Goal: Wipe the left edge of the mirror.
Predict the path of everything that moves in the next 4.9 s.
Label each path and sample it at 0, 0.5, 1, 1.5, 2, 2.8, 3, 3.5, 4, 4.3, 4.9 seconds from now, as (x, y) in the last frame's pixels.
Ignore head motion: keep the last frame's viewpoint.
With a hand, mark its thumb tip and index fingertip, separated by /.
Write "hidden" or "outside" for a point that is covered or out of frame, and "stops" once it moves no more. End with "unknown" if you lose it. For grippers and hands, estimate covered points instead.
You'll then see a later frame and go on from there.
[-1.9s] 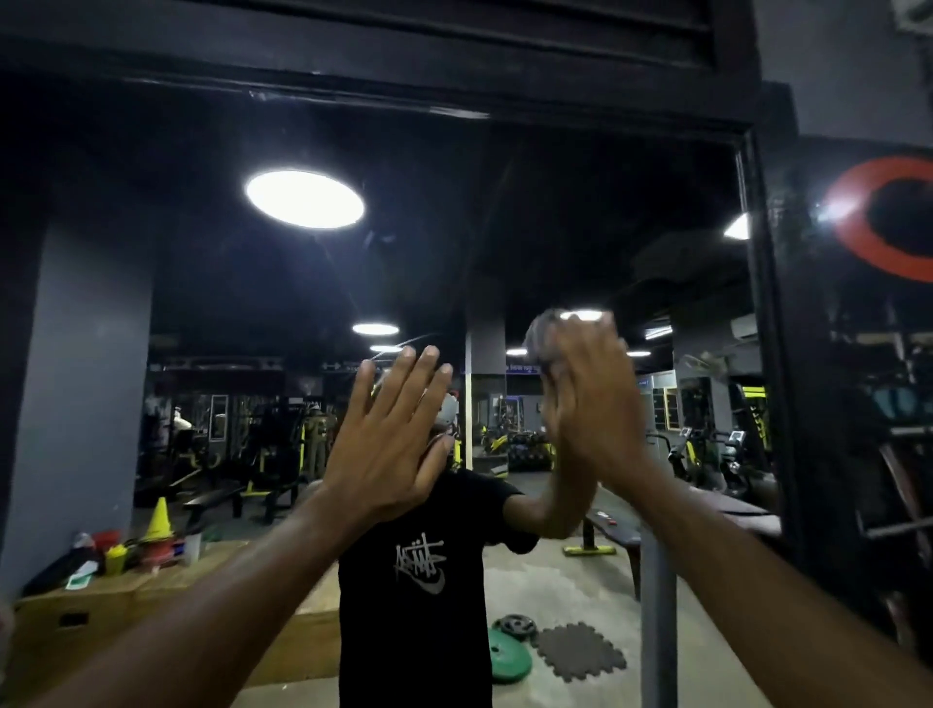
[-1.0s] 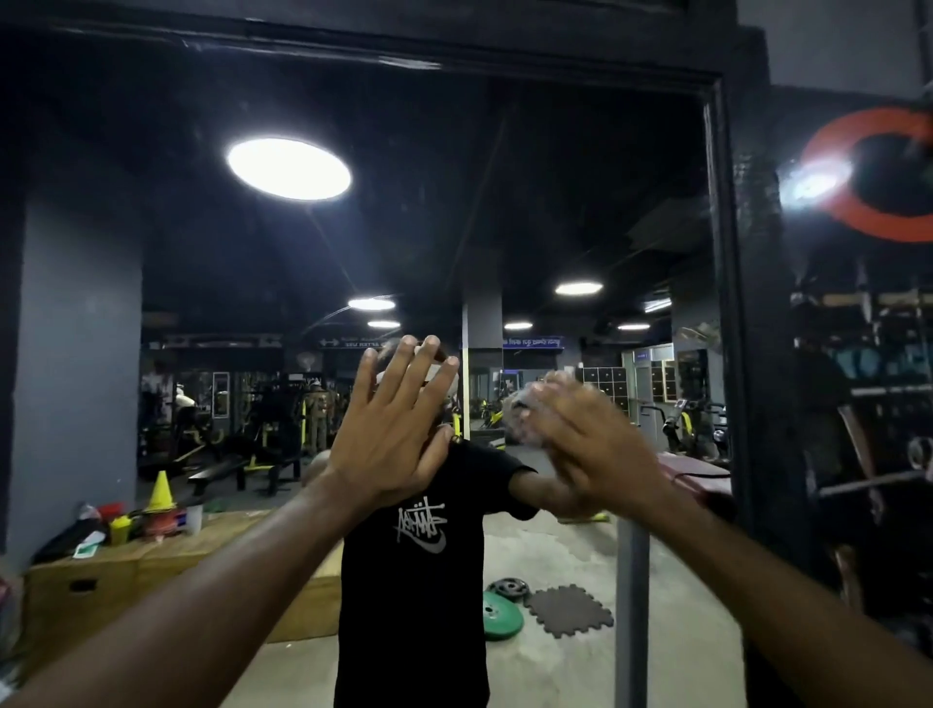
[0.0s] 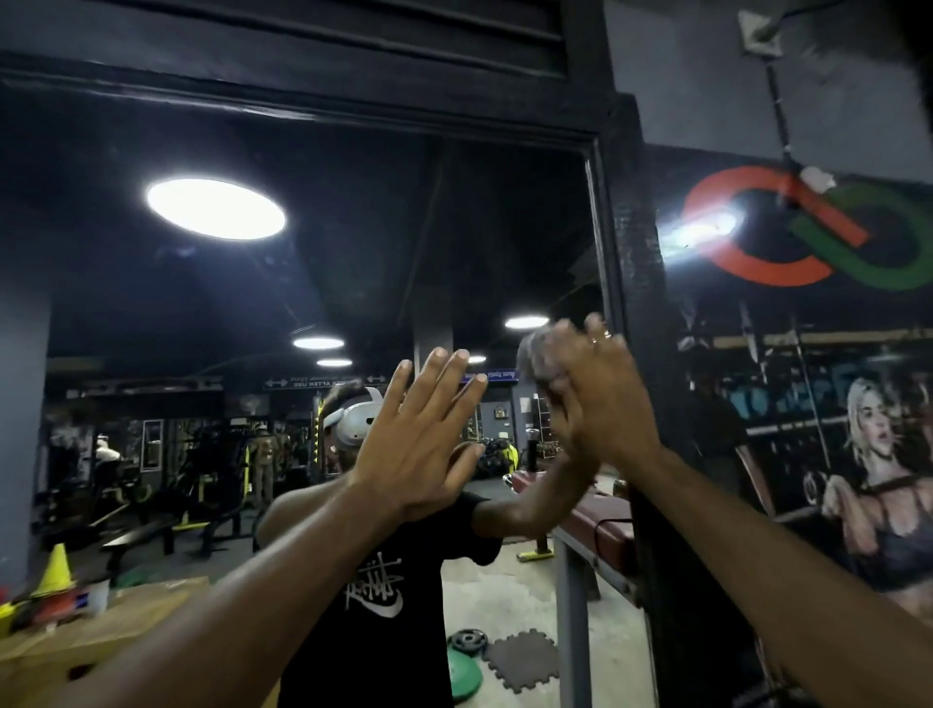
crumpled grey cloth: (545, 358) (553, 509) (588, 630) (582, 641) (575, 681) (504, 435) (388, 543) (524, 685) (492, 597) (341, 637) (424, 459)
left hand: (473, 442)/(471, 374) (486, 551)/(484, 478) (510, 617)/(510, 542) (496, 684)/(485, 607) outside/(457, 677) (321, 593)/(307, 519) (325, 616)/(315, 540) outside/(338, 697) outside/(203, 639) outside/(184, 624) (92, 597)/(82, 511)
right hand: (553, 383)/(555, 328) (561, 553)/(559, 488) (616, 670)/(571, 630) (591, 690)/(567, 649) outside/(568, 689) (489, 457)/(520, 409) (410, 581)/(386, 524) outside/(496, 678) (476, 629)/(517, 573) (347, 688)/(323, 634) (398, 484)/(434, 431)

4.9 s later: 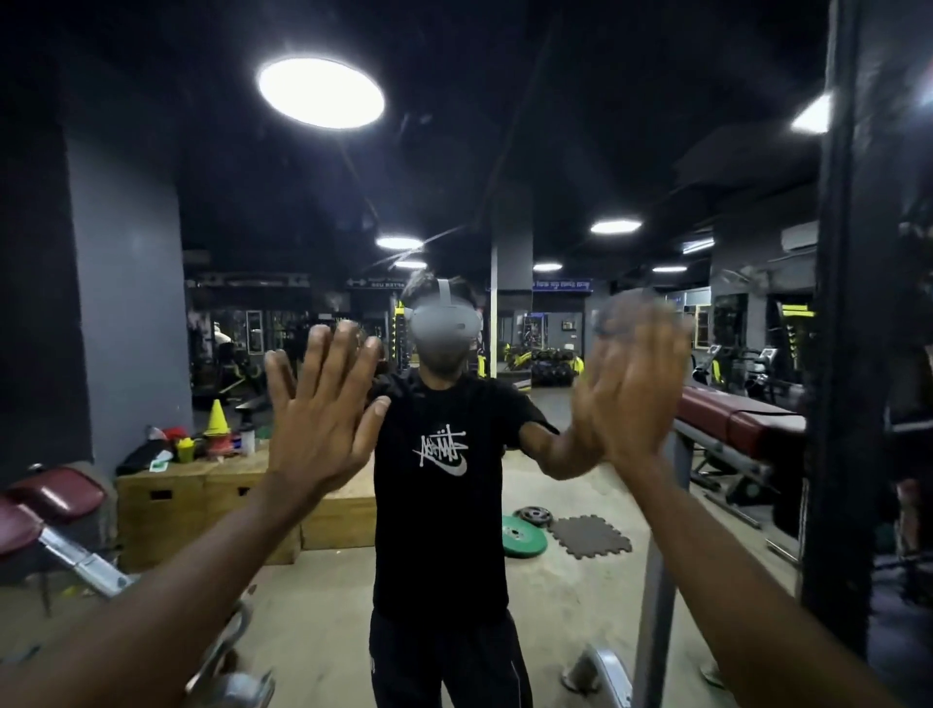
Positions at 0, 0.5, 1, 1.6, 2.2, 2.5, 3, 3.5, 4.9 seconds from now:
crumpled grey cloth: (631, 320) (612, 321) (582, 477) (430, 463) (510, 326) (394, 308) (344, 278) (364, 424) (249, 313)
left hand: (379, 400)/(365, 339) (374, 435)/(364, 370) (394, 500)/(382, 445) (334, 435)/(314, 374) (277, 389)/(263, 327) (265, 384)/(247, 321) (218, 375)/(193, 308) (218, 501)/(208, 439) (7, 400)/(9, 339)
right hand: (605, 340)/(641, 296) (600, 335)/(646, 300) (564, 492)/(608, 473) (435, 499)/(434, 449) (504, 364)/(515, 305) (400, 362)/(387, 298) (356, 324)/(344, 258) (370, 457)/(363, 405) (245, 345)/(259, 287)

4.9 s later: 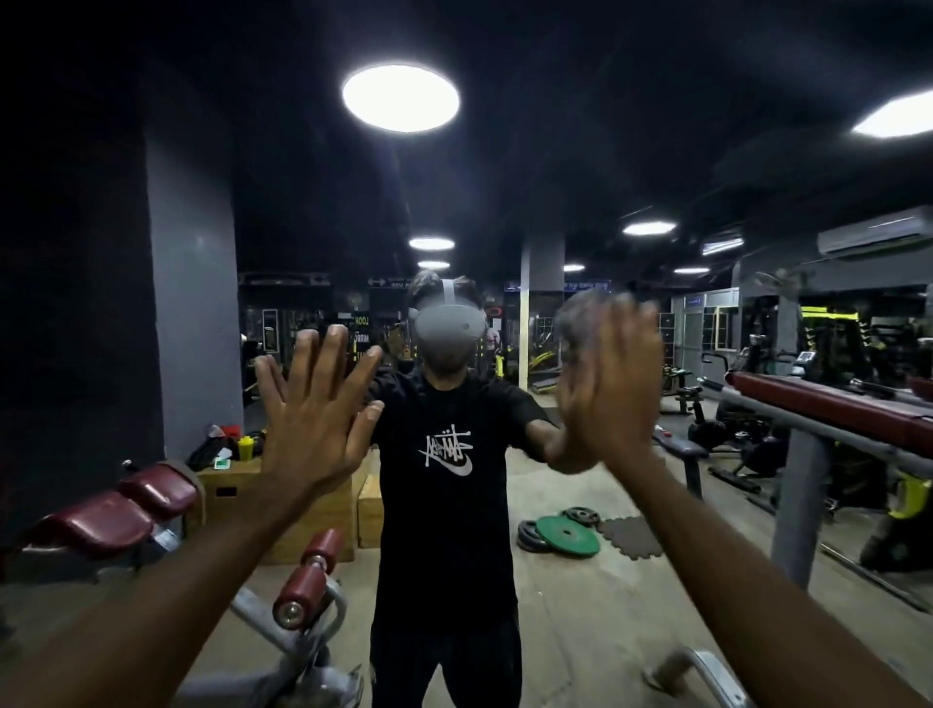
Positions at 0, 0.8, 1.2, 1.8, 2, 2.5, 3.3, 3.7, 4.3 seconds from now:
crumpled grey cloth: (589, 323) (473, 410) (406, 464) (466, 273) (363, 373) (359, 363) (388, 435) (386, 474) (185, 425)
left hand: (374, 402)/(365, 345) (375, 469)/(366, 412) (334, 502)/(328, 442) (253, 402)/(241, 337) (255, 403)/(241, 339) (251, 404)/(240, 344) (217, 498)/(210, 436) (159, 526)/(163, 458) (70, 391)/(67, 328)
right hand: (577, 352)/(607, 299) (481, 460)/(471, 402) (414, 513)/(393, 459) (460, 303)/(476, 246) (382, 426)/(349, 362) (375, 416)/(345, 354) (367, 470)/(393, 415) (346, 481)/(399, 455) (206, 462)/(154, 418)

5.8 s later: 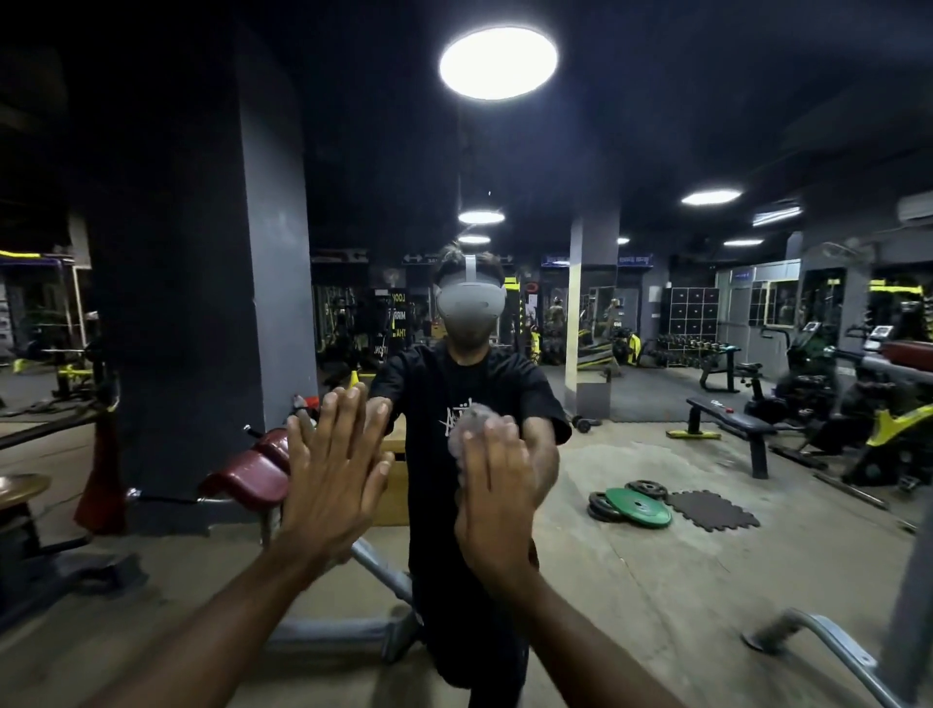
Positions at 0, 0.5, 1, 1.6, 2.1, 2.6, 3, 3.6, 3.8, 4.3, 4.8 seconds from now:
crumpled grey cloth: (477, 434) (458, 398) (403, 314) (486, 363) (473, 411) (390, 266) (329, 235) (166, 410) (322, 394) (263, 419) (192, 275)
left hand: (381, 457)/(371, 401) (348, 406)/(334, 350) (306, 371)/(287, 314) (303, 432)/(293, 374) (245, 446)/(233, 387) (195, 386)/(194, 329) (145, 345)/(125, 285) (127, 381)/(120, 327) (106, 418)/(98, 362) (40, 442)/(28, 382) outside
right hand: (467, 480)/(477, 428) (452, 441)/(459, 385) (414, 357)/(401, 294) (465, 398)/(491, 347) (443, 420)/(504, 398) (378, 294)/(409, 243) (320, 270)/(337, 214) (187, 446)/(156, 400) (291, 421)/(330, 385) (240, 442)/(279, 405) (188, 305)/(200, 246)

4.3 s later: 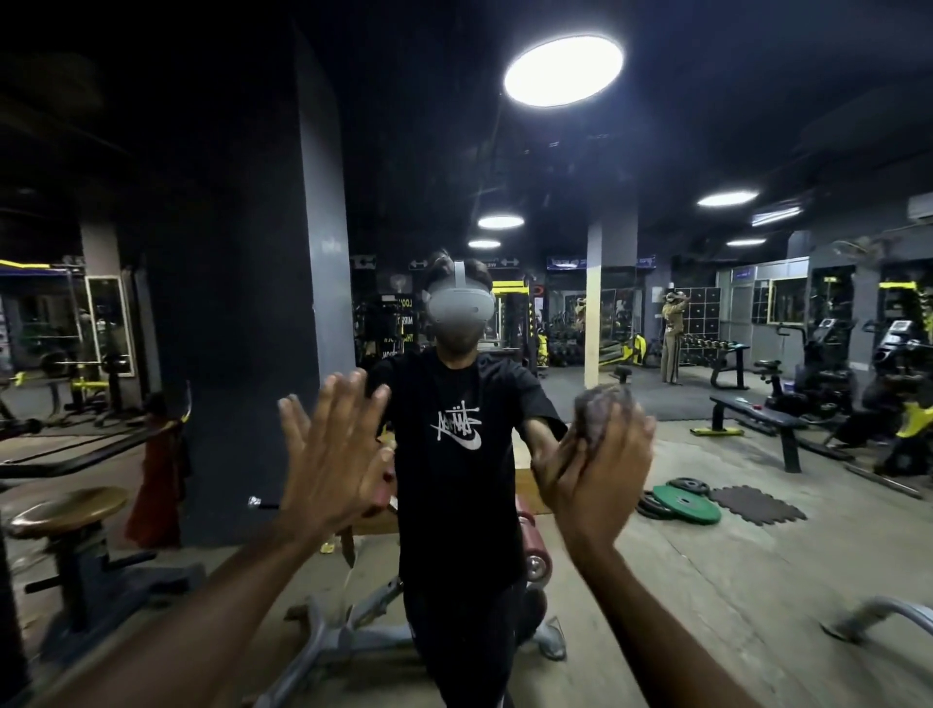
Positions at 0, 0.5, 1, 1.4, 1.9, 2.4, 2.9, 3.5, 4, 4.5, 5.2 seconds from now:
crumpled grey cloth: (604, 413) (560, 275) (440, 326) (503, 430) (406, 452) (329, 360) (290, 430) (365, 450) (253, 417) (181, 324) (149, 467)
left hand: (384, 442)/(373, 383) (341, 382)/(327, 326) (341, 431)/(333, 379) (343, 472)/(335, 420) (294, 480)/(284, 424) (233, 428)/(225, 371) (232, 466)/(229, 412) (143, 486)/(125, 434) (87, 456)/(79, 401) (44, 443)/(38, 390) (40, 507)/(31, 447)
right hand: (579, 436)/(620, 399) (545, 304)/(579, 247) (448, 365)/(435, 311) (475, 461)/(508, 419) (396, 497)/(402, 447) (348, 399)/(318, 343) (308, 461)/(280, 423) (354, 484)/(371, 437) (240, 454)/(263, 404) (192, 367)/(163, 307) (153, 505)/(155, 461)

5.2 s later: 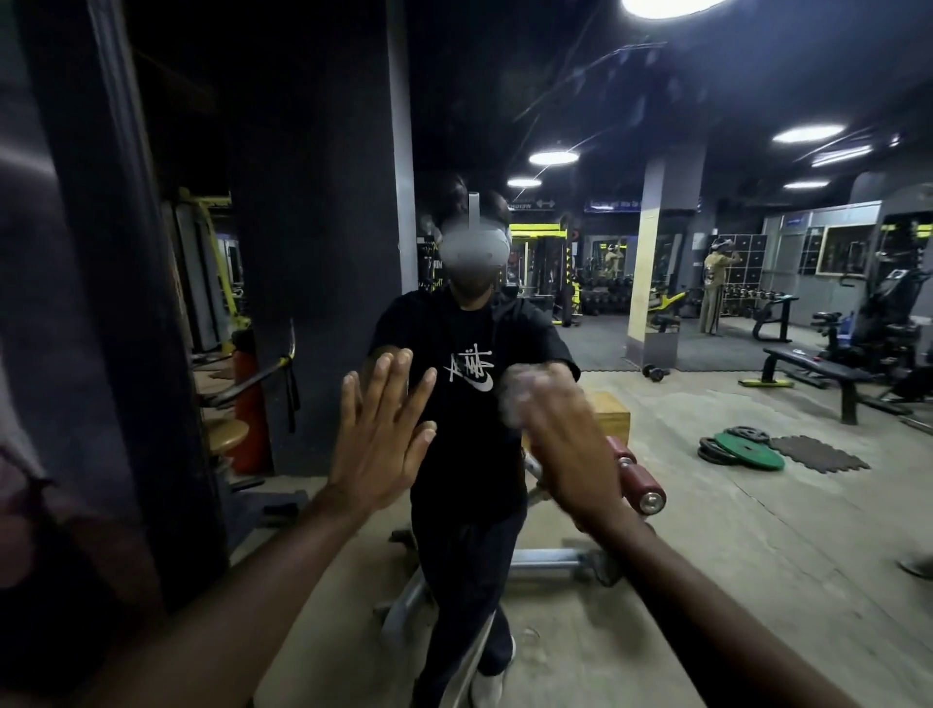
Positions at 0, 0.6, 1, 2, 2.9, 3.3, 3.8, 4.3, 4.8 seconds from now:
crumpled grey cloth: (526, 393) (533, 373) (530, 215) (358, 425) (223, 428) (256, 403) (240, 408) (226, 425) (237, 482)
left hand: (426, 427)/(420, 370) (329, 397)/(306, 335) (287, 343)/(264, 276) (232, 456)/(242, 398) (159, 469)/(147, 398) (166, 481)/(158, 425) (163, 434)/(147, 381) (164, 430)/(140, 385) (180, 503)/(156, 467)
right hand: (541, 427)/(529, 387) (507, 398)/(553, 365) (510, 243)/(554, 191) (333, 470)/(353, 421) (233, 468)/(214, 427) (264, 445)/(256, 397) (248, 441)/(229, 404) (226, 439)/(212, 414) (247, 496)/(227, 486)

